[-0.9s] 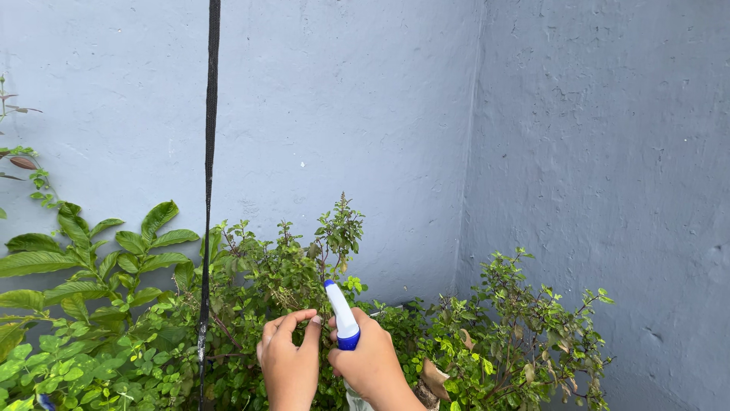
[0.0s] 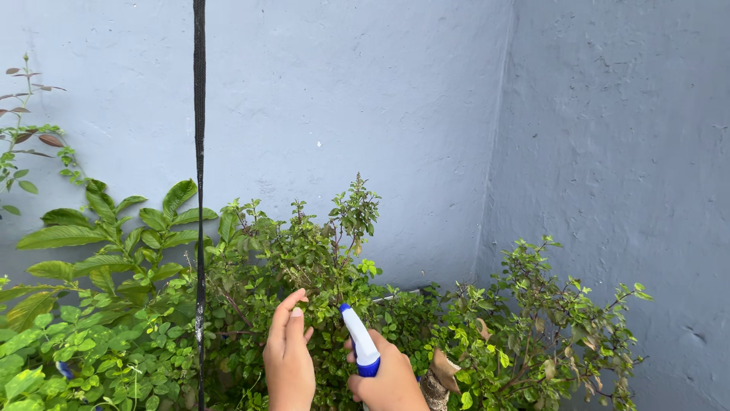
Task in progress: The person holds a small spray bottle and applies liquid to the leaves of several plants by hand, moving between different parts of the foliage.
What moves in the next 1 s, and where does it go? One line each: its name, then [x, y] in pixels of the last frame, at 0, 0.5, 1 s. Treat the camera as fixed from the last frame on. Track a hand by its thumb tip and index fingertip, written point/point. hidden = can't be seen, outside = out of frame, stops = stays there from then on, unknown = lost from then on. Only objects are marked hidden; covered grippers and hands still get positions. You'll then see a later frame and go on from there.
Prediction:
white and blue spray bottle: [366, 356] [342, 373] [362, 380]
left hand: [297, 310]/[302, 292] [301, 315]/[301, 300] [298, 337]/[275, 317]
right hand: [354, 382]/[350, 346] [333, 399]/[334, 369] outside/[341, 360]

